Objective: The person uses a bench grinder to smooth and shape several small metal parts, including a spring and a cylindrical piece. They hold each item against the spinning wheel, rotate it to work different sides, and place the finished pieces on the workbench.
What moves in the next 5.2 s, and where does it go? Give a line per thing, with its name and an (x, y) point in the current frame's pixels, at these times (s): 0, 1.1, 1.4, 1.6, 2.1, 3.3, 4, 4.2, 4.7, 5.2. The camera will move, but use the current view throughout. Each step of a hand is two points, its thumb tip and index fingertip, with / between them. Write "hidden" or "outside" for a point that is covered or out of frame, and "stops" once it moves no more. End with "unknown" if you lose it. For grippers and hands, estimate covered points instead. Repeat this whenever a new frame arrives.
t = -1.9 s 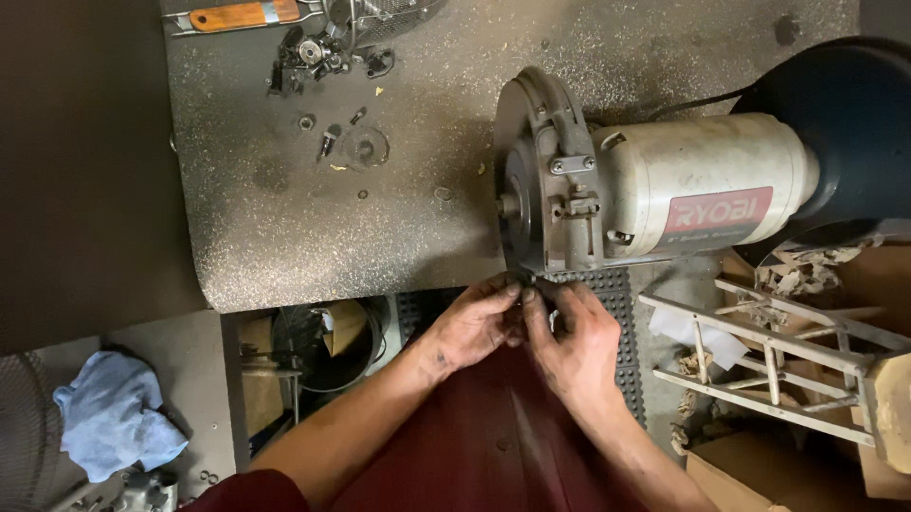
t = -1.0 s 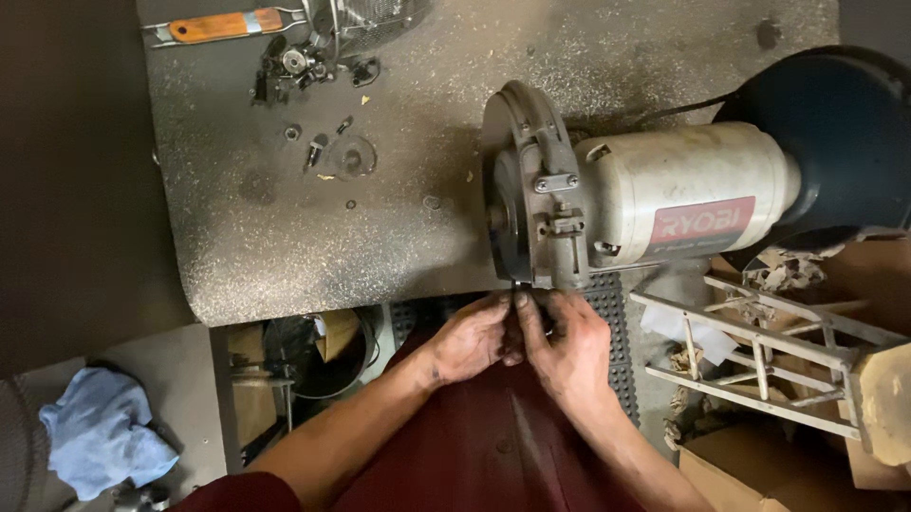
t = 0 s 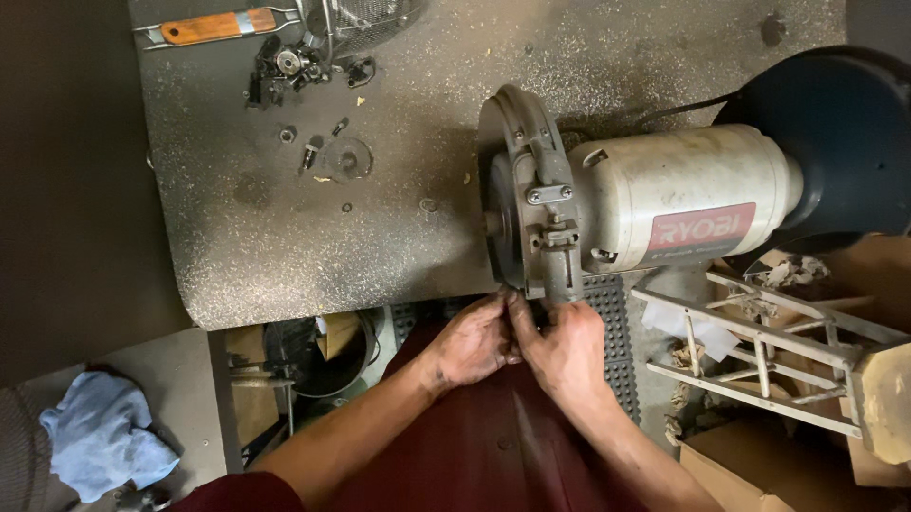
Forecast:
left hand: (514, 308)/(522, 320) (506, 301)/(503, 299) (501, 296)/(496, 295) (503, 301)/(498, 294) (505, 294)/(502, 288) (503, 305)/(495, 295) (507, 294)/(501, 285) (501, 293)/(496, 287) (498, 297)/(489, 295) (509, 303)/(495, 301)
right hand: (513, 302)/(535, 321) (510, 296)/(521, 312) (505, 297)/(512, 313) (505, 291)/(514, 308) (507, 297)/(516, 313) (509, 302)/(516, 312) (511, 302)/(520, 308) (503, 311)/(513, 320) (515, 299)/(518, 317) (521, 299)/(524, 312)

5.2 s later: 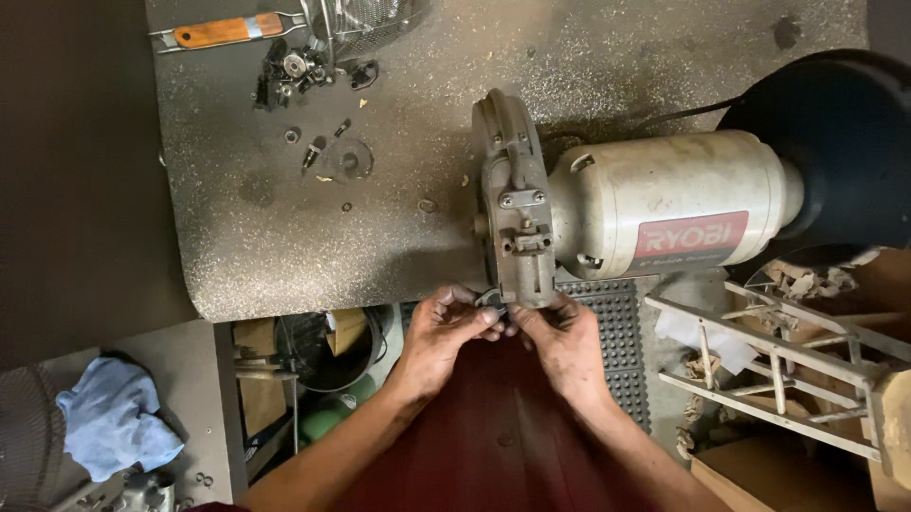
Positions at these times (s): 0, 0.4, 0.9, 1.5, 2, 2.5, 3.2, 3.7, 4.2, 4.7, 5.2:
small round metal cap with flange: (494, 302) (520, 311) (512, 309) (503, 311) (501, 301) (503, 301) (512, 330) (525, 307) (505, 301) (500, 300) (500, 307)
left hand: (498, 310)/(486, 308) (515, 311)/(505, 308) (505, 297)/(502, 299) (489, 322)/(486, 315) (490, 302)/(489, 306) (501, 301)/(499, 313) (494, 329)/(487, 314) (509, 307)/(510, 309) (501, 310)/(502, 312) (498, 318)/(495, 319) (497, 323)/(490, 312)
right hand: (512, 306)/(515, 319) (532, 304)/(535, 314) (521, 306)/(526, 313) (519, 319)/(520, 326) (513, 297)/(514, 326) (521, 303)/(520, 319) (518, 334)/(510, 344) (522, 321)/(526, 326) (511, 307)/(520, 325) (508, 303)/(517, 335) (510, 319)/(514, 330)

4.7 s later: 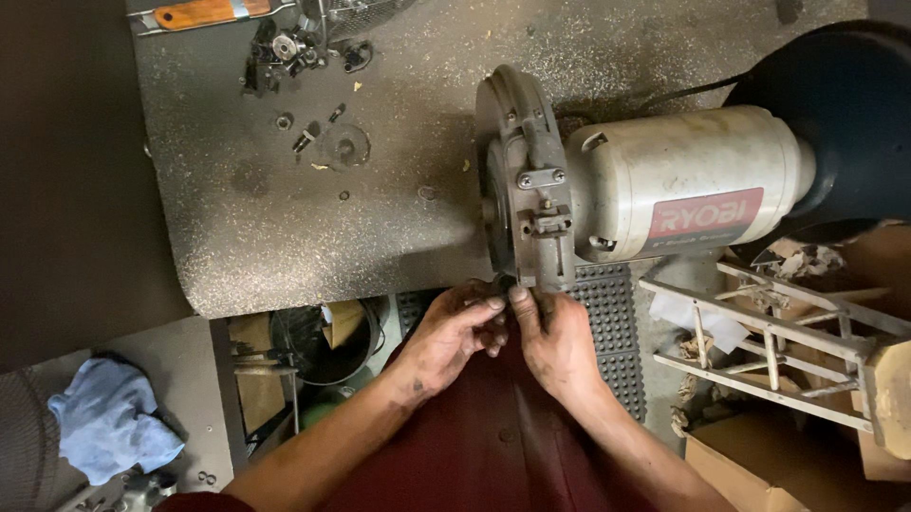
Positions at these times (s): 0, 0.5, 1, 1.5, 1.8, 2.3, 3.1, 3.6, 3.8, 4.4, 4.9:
small round metal cap with flange: (505, 286) (506, 293) (521, 291) (523, 302) (535, 299) (501, 292) (523, 290) (498, 295) (509, 298) (505, 287) (517, 300)
left hand: (504, 304)/(501, 305) (505, 309)/(496, 299) (516, 293)/(522, 292) (522, 322)/(515, 317) (525, 307)/(523, 312) (509, 309)/(500, 309) (514, 289)/(512, 294) (496, 317)/(492, 317) (499, 312)/(499, 310) (505, 292)/(504, 305) (511, 321)/(500, 308)
right hand: (515, 289)/(524, 320) (518, 304)/(521, 316) (526, 300)/(536, 320) (538, 320)/(537, 316) (541, 312)/(547, 319) (509, 300)/(512, 320) (525, 301)/(532, 298) (512, 293)/(504, 308) (521, 303)/(516, 313) (515, 295)/(514, 311) (531, 314)/(528, 340)

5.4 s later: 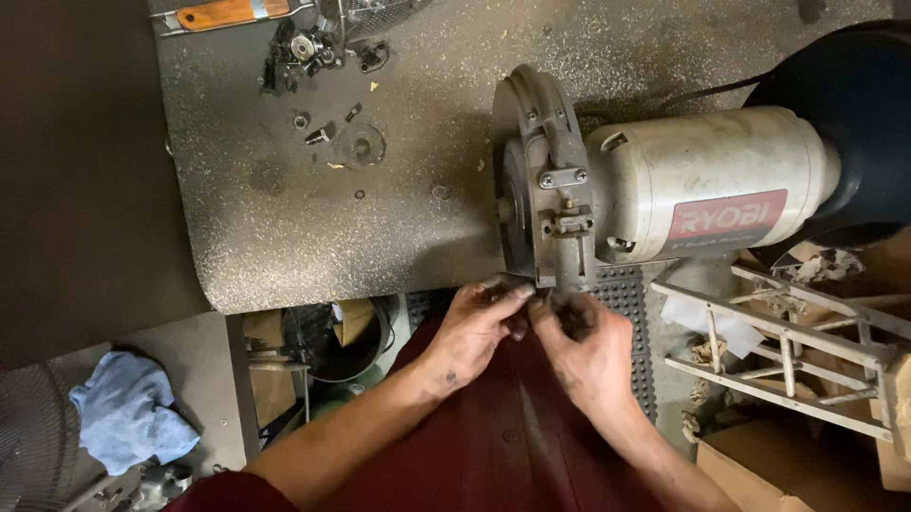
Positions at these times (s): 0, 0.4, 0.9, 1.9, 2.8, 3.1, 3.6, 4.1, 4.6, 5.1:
small round metal cap with flange: (541, 293) (516, 298) (537, 292) (480, 297) (328, 314) (311, 324) (301, 347) (243, 449) (212, 464) (305, 324)
left hand: (531, 288)/(532, 293) (510, 313)/(506, 306) (532, 289)/(530, 291) (481, 310)/(467, 283) (301, 327)/(302, 308) (282, 326)/(288, 310) (289, 353)/(286, 346) (235, 467)/(228, 452) (199, 480)/(209, 467) (288, 337)/(292, 321)
right hand: (528, 306)/(539, 320) (525, 323)/(532, 331) (537, 305)/(549, 304) (494, 314)/(491, 322) (359, 306)/(352, 306) (326, 319)/(326, 315) (314, 345)/(314, 340) (250, 439)/(253, 425) (218, 469)/(222, 450) (317, 325)/(322, 310)

